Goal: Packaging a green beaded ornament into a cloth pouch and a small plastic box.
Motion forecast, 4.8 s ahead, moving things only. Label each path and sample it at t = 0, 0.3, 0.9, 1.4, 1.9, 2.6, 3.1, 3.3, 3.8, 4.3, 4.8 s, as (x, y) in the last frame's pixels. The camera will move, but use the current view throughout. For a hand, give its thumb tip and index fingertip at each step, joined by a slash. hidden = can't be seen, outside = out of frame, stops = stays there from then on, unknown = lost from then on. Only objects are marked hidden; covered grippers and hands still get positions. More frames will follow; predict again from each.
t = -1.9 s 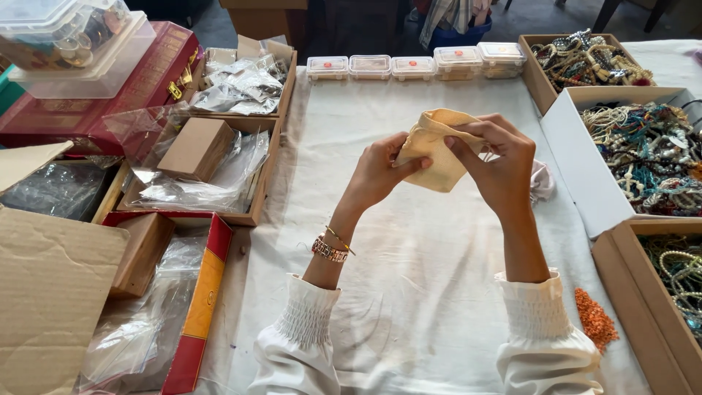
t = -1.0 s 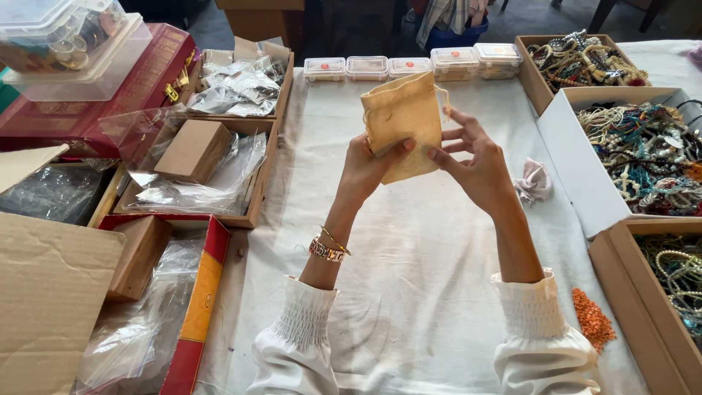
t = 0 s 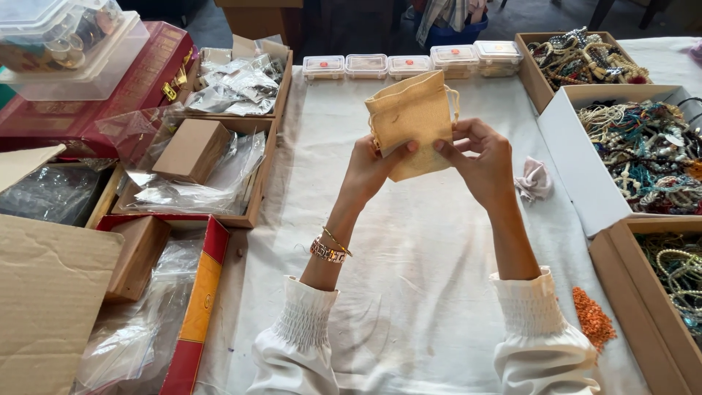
beige cloth drawstring pouch: (411, 125) (419, 126) (414, 129) (416, 141) (419, 130) (445, 157) (438, 138) (427, 131) (421, 141) (423, 146) (421, 158)
left hand: (416, 146)/(407, 141) (417, 151)/(411, 144) (411, 144)/(409, 136) (412, 145)/(411, 138) (413, 147)/(413, 145) (431, 182)/(434, 140) (419, 161)/(422, 142) (415, 148)/(411, 140) (414, 147)/(405, 148) (412, 147)/(407, 147) (406, 149)/(411, 146)
right hand: (434, 143)/(444, 130) (439, 144)/(448, 138) (430, 146)/(429, 131) (433, 149)/(432, 129) (433, 149)/(432, 130) (450, 142)/(443, 136) (447, 141)/(437, 137) (446, 136)/(433, 138) (433, 154)/(433, 138) (430, 155)/(428, 138) (441, 155)/(433, 142)

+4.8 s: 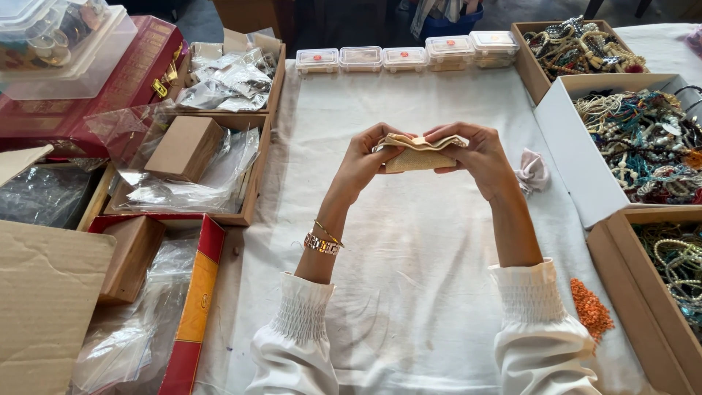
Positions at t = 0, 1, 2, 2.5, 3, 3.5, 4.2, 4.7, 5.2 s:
beige cloth drawstring pouch: (419, 153) (418, 155) (417, 151) (417, 152) (435, 143) (431, 141) (432, 147) (431, 150) (420, 176)
left hand: (403, 144)/(409, 140) (393, 130)/(407, 150) (411, 158)/(398, 121) (413, 162)/(402, 123) (423, 161)/(429, 128) (425, 153)/(424, 126) (420, 153)/(421, 145) (424, 156)/(417, 147) (412, 174)/(410, 165)
right hand: (439, 149)/(431, 136) (437, 149)/(430, 143) (438, 155)/(429, 136) (429, 156)/(427, 130) (440, 136)/(442, 121) (439, 132)/(439, 122) (440, 132)/(439, 127) (437, 134)/(439, 126) (431, 166)/(427, 159)

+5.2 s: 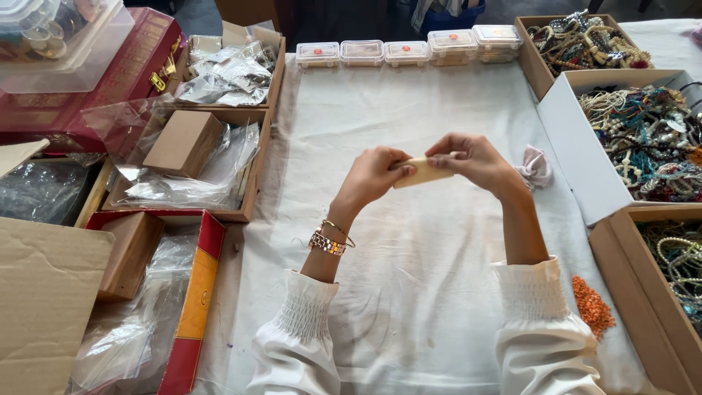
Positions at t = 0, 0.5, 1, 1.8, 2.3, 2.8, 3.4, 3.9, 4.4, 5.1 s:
beige cloth drawstring pouch: (422, 171) (422, 179) (416, 191) (418, 189) (419, 186) (417, 192) (414, 192) (416, 192) (415, 182) (409, 175)
left hand: (414, 169)/(413, 160) (414, 178)/(414, 167) (409, 186)/(410, 179) (409, 179)/(411, 171) (405, 175)/(411, 165) (418, 184)/(415, 169) (404, 181)/(404, 170) (404, 183)/(408, 182) (401, 185)/(404, 173) (398, 172)/(385, 154)
right hand: (434, 161)/(430, 153) (420, 177)/(420, 165) (420, 189)/(419, 177) (424, 183)/(421, 175) (428, 186)/(420, 175) (428, 182)/(418, 173) (421, 183)/(414, 176) (421, 186)/(416, 178) (420, 199)/(421, 182) (425, 173)/(424, 149)

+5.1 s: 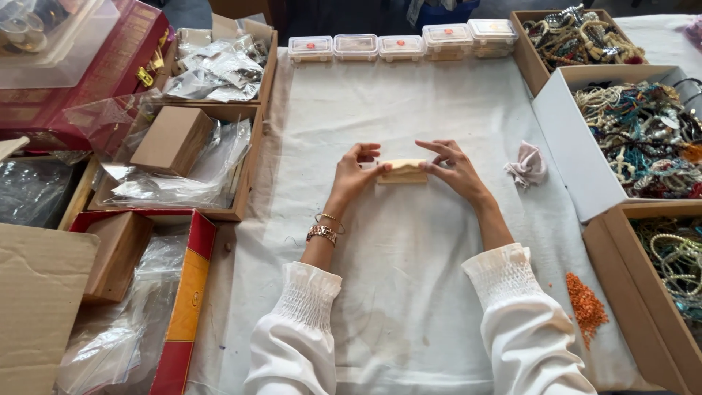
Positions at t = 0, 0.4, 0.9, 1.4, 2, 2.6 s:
beige cloth drawstring pouch: (403, 171) (403, 168) (395, 163) (378, 165) stops
left hand: (391, 167)/(379, 150) (405, 184)/(398, 156) (391, 155)/(385, 158) (380, 147)/(366, 152) (442, 175)/(439, 152) outside/(460, 374)
right hand: (418, 169)/(417, 145) (412, 172)/(412, 151) (411, 160)/(415, 145) (418, 160)/(417, 151) (415, 162)/(418, 160) (405, 162)/(404, 153)

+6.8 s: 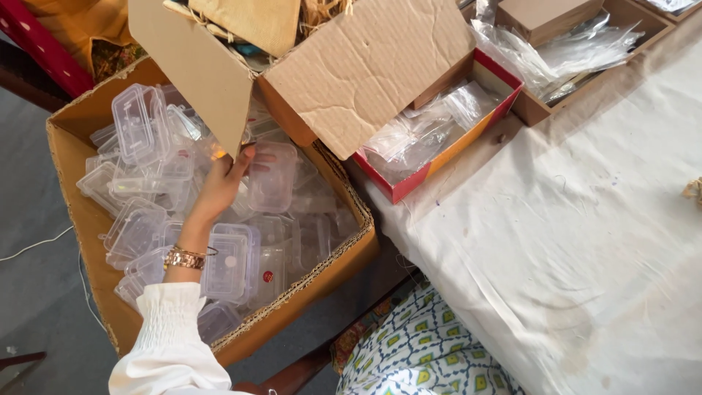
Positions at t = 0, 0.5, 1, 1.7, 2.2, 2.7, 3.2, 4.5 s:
beige cloth drawstring pouch: (694, 191) (694, 191) (694, 191) (694, 191) (694, 191) (694, 191) outside outside
small clear lilac plastic box with hinged lid: (272, 177) (286, 243) (294, 228) (645, 370) outside outside outside outside
left hand: (247, 148)/(261, 150) (286, 213)/(291, 188) (303, 228)/(294, 200) (609, 361)/(641, 318) outside outside outside outside

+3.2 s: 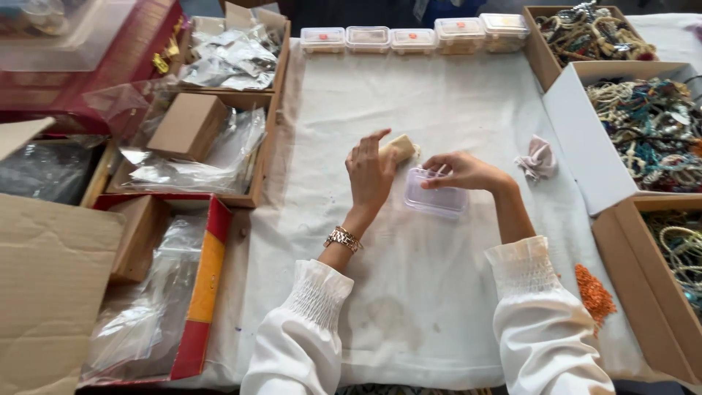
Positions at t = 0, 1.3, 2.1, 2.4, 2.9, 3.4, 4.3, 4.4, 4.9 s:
beige cloth drawstring pouch: (398, 149) (360, 132) (345, 142) stops
small clear lilac plastic box with hinged lid: (435, 192) (428, 171) (428, 171) (414, 163) (428, 158) (432, 143) (426, 140) stops
crumpled pale pink cloth: (536, 159) hidden (497, 135) (415, 173) (429, 161) (415, 157) hidden hidden hidden
left hand: (397, 152)/(390, 140) (384, 146)/(371, 131) (399, 149)/(393, 130) (393, 145)/(387, 139) (419, 181)/(409, 147) (411, 178)/(407, 148) (409, 184)/(403, 141) stops
right hand: (424, 185)/(423, 171) (481, 135)/(501, 126) (492, 144)/(498, 128) (428, 170)/(418, 163) (429, 163)/(431, 160) (420, 163)/(416, 155) (412, 164)/(408, 168) (414, 158)/(418, 167) (400, 165)/(415, 164)

